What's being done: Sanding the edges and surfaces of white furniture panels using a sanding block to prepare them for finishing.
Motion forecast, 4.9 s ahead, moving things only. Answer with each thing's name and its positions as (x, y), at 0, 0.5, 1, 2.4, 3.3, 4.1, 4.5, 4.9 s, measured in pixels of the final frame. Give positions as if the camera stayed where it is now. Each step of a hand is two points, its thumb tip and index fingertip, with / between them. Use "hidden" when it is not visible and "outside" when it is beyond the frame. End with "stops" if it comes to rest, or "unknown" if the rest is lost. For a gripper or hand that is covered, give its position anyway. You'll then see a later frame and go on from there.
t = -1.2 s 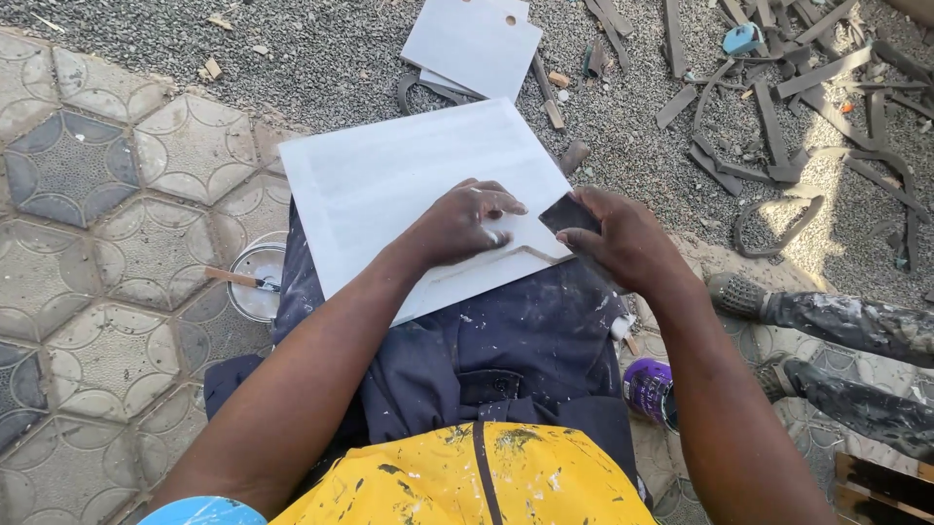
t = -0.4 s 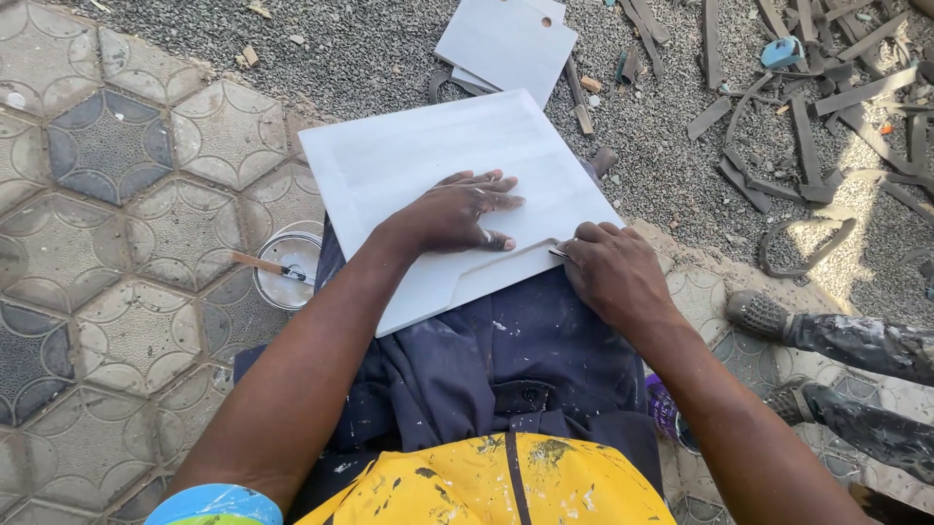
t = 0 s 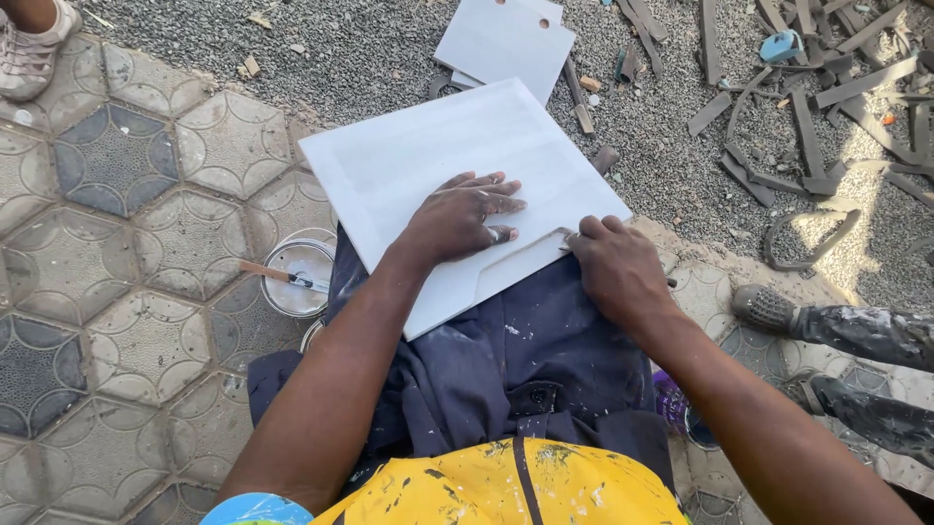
large white panel with recessed handle: (464, 200) (464, 190) (463, 186) (489, 160) (494, 167) (504, 158) (506, 157) (510, 163)
dark folded sandpaper: (569, 242) (516, 260) (585, 228) (574, 258) (600, 259) (594, 254) (580, 250) (616, 226)
left hand: (517, 234)/(519, 205) (523, 223)/(523, 196) (534, 240)/(534, 187) (559, 170)/(544, 148) (554, 174)/(549, 150) (553, 182)/(559, 163) stops
right hand: (571, 252)/(569, 257) (527, 272)/(523, 280) (577, 239)/(583, 233) (558, 214)/(566, 216) (573, 229)/(575, 226) (572, 224)/(563, 220) (567, 225)/(563, 223) (616, 182)/(618, 186)

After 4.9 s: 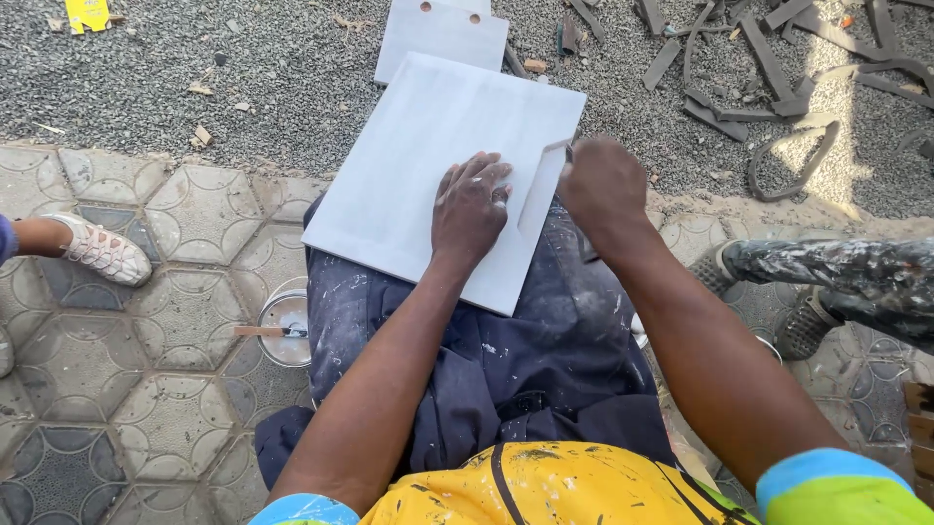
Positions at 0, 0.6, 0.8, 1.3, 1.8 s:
dark folded sandpaper: (578, 211) (549, 259) (543, 230) (598, 234) (569, 196)
left hand: (504, 184)/(507, 165) (501, 183)/(503, 166) (504, 180)/(505, 162) (526, 217)/(509, 166) (506, 220)/(513, 179)
right hand: (567, 168)/(572, 170) (533, 231)/(531, 233) (536, 208)/(535, 203) (571, 201)/(567, 204) (558, 211)/(548, 191)

